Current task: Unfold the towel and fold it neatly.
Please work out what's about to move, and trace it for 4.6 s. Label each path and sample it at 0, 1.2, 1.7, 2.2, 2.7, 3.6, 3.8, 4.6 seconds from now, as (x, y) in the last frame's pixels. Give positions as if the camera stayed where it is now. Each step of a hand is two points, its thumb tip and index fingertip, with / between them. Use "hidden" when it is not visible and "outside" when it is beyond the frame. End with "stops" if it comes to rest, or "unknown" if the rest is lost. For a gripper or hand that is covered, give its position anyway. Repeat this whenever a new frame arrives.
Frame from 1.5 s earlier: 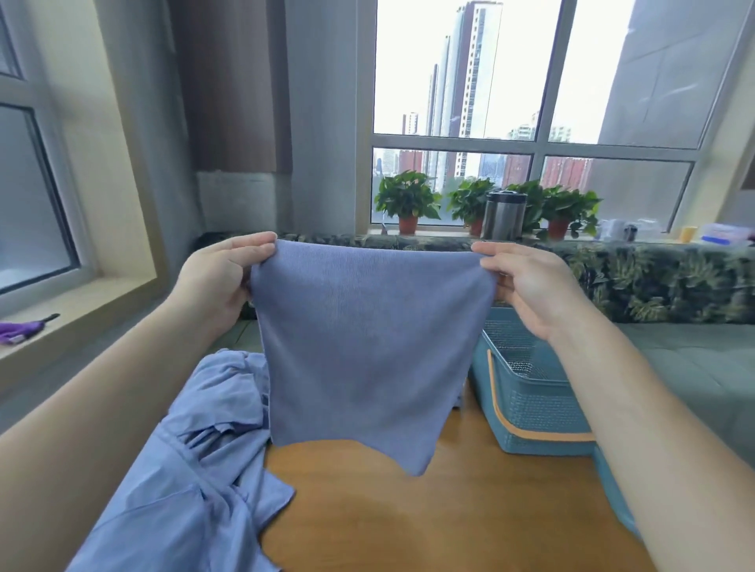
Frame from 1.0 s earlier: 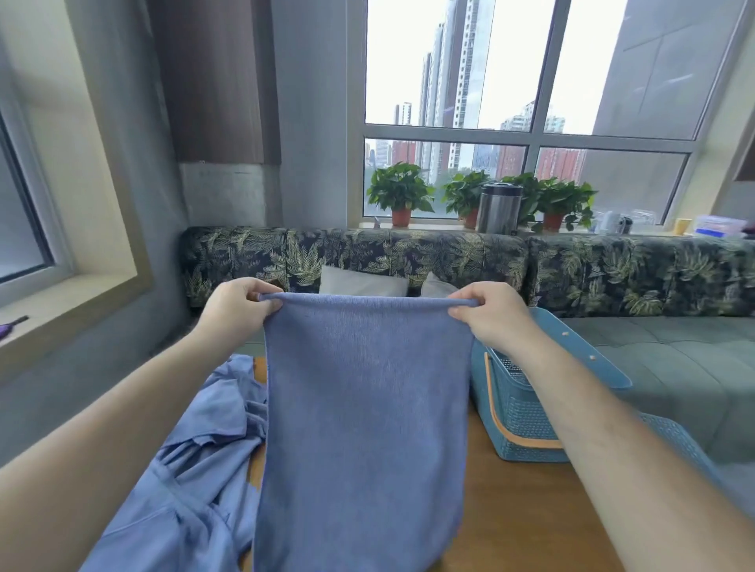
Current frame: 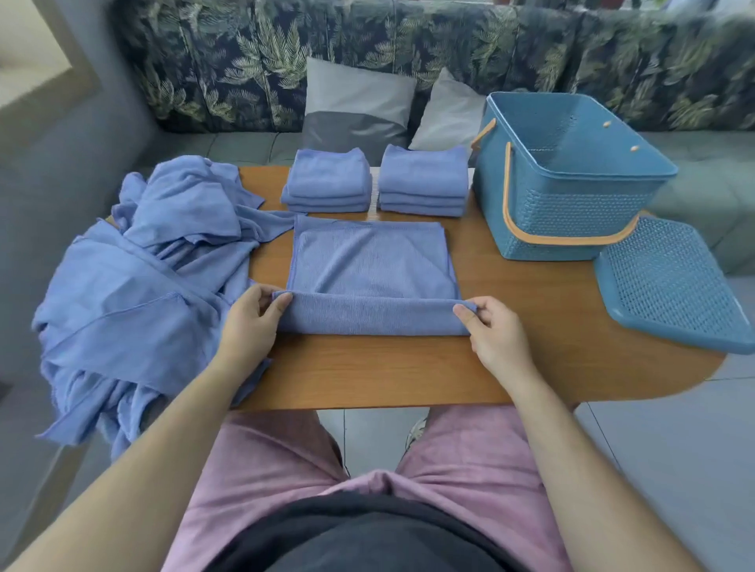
blue towel: (372, 277) (372, 307) (372, 307) (372, 307) (372, 307) (375, 318) stops
left hand: (288, 293)/(286, 301) (329, 344)/(324, 309) (353, 307)/(326, 271) (360, 289)/(341, 258) (364, 250)/(362, 228) (361, 245)/(360, 251) (364, 256)/(362, 249) (360, 248)/(359, 249)
right hand: (459, 306)/(460, 316) (430, 343)/(434, 313) (393, 310)/(408, 279) (384, 271)/(399, 242) (385, 246)/(390, 231) (389, 247)/(391, 238) (391, 249)/(390, 254) (386, 254)/(388, 258)

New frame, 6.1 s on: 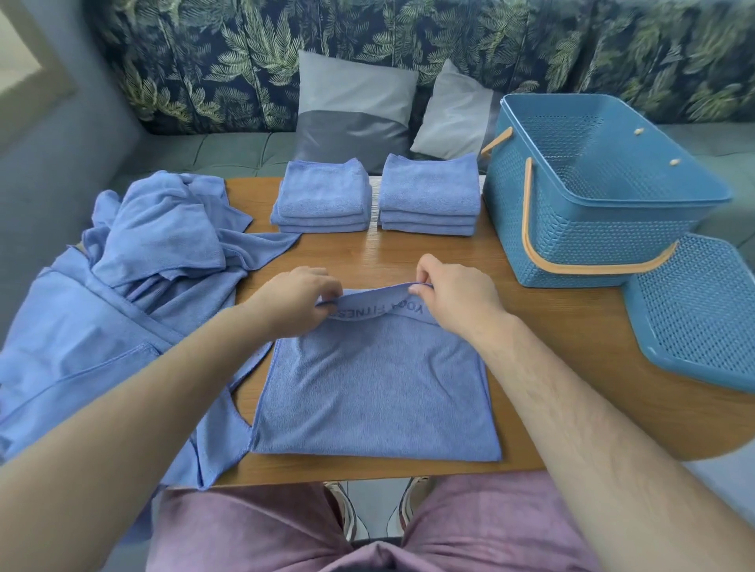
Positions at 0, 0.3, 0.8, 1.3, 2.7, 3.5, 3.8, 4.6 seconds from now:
blue towel: (377, 375) (377, 350) (374, 359) (373, 387) (374, 347) (375, 346) (375, 333) (383, 272)
left hand: (334, 306)/(334, 302) (313, 234)/(320, 223) (360, 319)/(351, 286) (348, 295)/(345, 287) (297, 253)/(304, 251) (299, 260)/(296, 257) (286, 235)/(284, 239) (175, 102)/(142, 100)
right hand: (412, 281)/(426, 281) (428, 250)/(426, 233) (382, 320)/(387, 288) (392, 306)/(390, 278) (448, 262)/(451, 262) (447, 254)/(447, 254) (456, 242)/(460, 243) (584, 100)/(588, 103)

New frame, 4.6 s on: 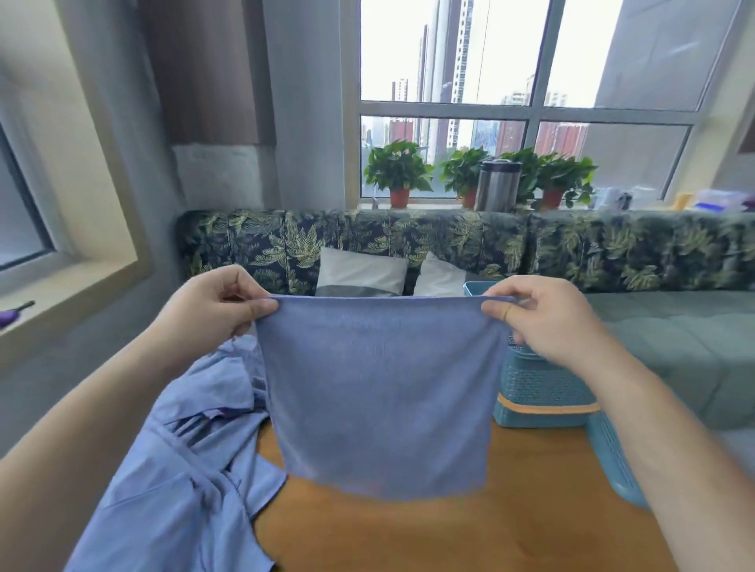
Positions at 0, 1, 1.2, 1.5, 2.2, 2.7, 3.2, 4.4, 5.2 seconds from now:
blue towel: (380, 395) (378, 433) (381, 451) (376, 462) (380, 501) (377, 483) (377, 481) (385, 479) (379, 490)
left hand: (274, 306)/(258, 306) (298, 465)/(301, 463) (296, 508)/(300, 503) (286, 529)/(290, 523) (276, 500)/(299, 495) (311, 455)/(318, 432) (316, 444)/(315, 431) (364, 464)/(362, 433) (387, 510)/(383, 471)
right hand: (483, 304)/(485, 306) (473, 485)/(462, 477) (479, 533)/(466, 517) (478, 534)/(468, 519) (481, 504)/(459, 503) (442, 470)/(436, 441) (436, 455)/(443, 438) (417, 467)/(434, 439) (394, 499)/(389, 466)

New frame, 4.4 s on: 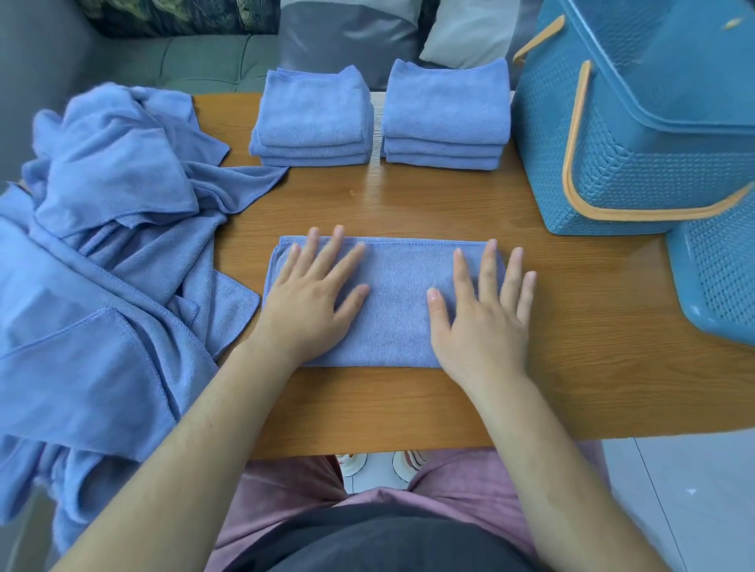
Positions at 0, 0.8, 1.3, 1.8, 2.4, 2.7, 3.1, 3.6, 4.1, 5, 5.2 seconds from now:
blue towel: (392, 302) (384, 319) (392, 322) (394, 323) (392, 304) (395, 313) (391, 311) (392, 298) (393, 289) (348, 177) (313, 85)
left hand: (364, 287)/(359, 246) (395, 347)/(390, 296) (401, 453)/(401, 353) (388, 448)/(388, 396) (369, 366)/(361, 344) (344, 363)/(336, 308) (335, 308)/(337, 289) (357, 315)/(357, 264) (367, 296)/(347, 259) (302, 169)/(303, 133) (267, 77)/(265, 45)
right hand: (436, 291)/(461, 254) (403, 330)/(397, 290) (419, 358)/(423, 311) (420, 412)/(409, 366) (447, 354)/(441, 346) (462, 333)/(443, 334) (441, 349)/(437, 321) (433, 313)/(431, 261) (429, 291)/(435, 249) (407, 181)/(390, 141) (365, 77)/(353, 43)

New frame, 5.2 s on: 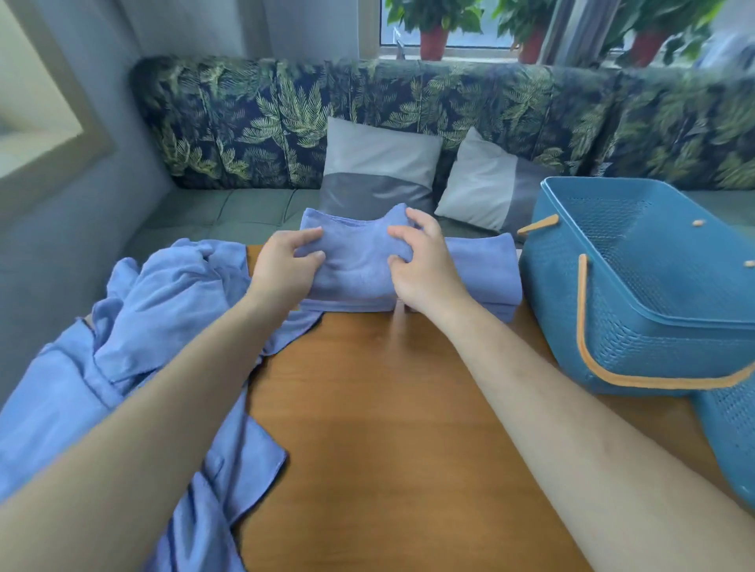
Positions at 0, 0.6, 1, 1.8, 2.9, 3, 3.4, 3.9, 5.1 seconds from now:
blue towel: (171, 304) (171, 304) (171, 304) (191, 298) (380, 372) (391, 424) (387, 449) (413, 440) (405, 427)
left hand: (317, 252)/(318, 228) (342, 255)/(342, 238) (337, 254)/(339, 236) (156, 313)/(159, 313) (344, 365)/(348, 365) (382, 437)/(378, 439) (399, 476)/(399, 476) (416, 393)/(417, 373) (418, 384)/(398, 384)
right hand: (398, 256)/(389, 230) (354, 256)/(357, 236) (348, 257)/(347, 232) (182, 317)/(191, 315) (417, 341)/(415, 347) (449, 418)/(443, 421) (436, 548)/(427, 467) (526, 390)/(543, 367) (516, 394)/(536, 403)

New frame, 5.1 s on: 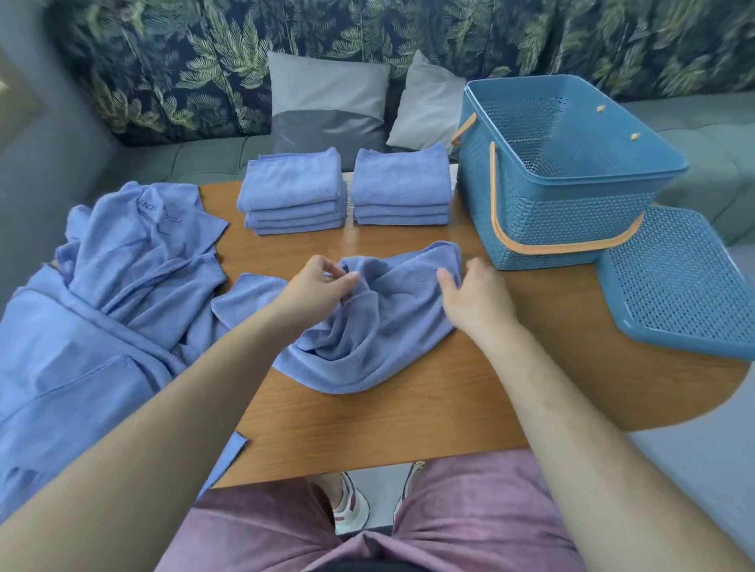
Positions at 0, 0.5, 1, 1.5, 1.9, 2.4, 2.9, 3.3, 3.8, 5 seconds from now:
blue towel: (360, 321) (363, 319) (348, 296) (320, 224) (302, 206) (332, 239) (324, 225) (320, 219) (310, 138) (341, 314)
left hand: (357, 269)/(342, 275) (366, 297)/(353, 306) (320, 220)/(311, 233) (159, 111)/(152, 99) (115, 75)/(86, 42) (103, 42)/(122, 44) (108, 50)/(107, 45) outside (130, 8)/(122, 3) (240, 330)/(245, 336)
right hand: (442, 271)/(463, 280) (443, 299)/(447, 308) (447, 265)/(457, 261) (452, 114)/(452, 95) outside (456, 43)/(460, 36) (486, 57)/(491, 38) (502, 28)/outside (451, 11)/(442, 8) (449, 320)/(441, 327)

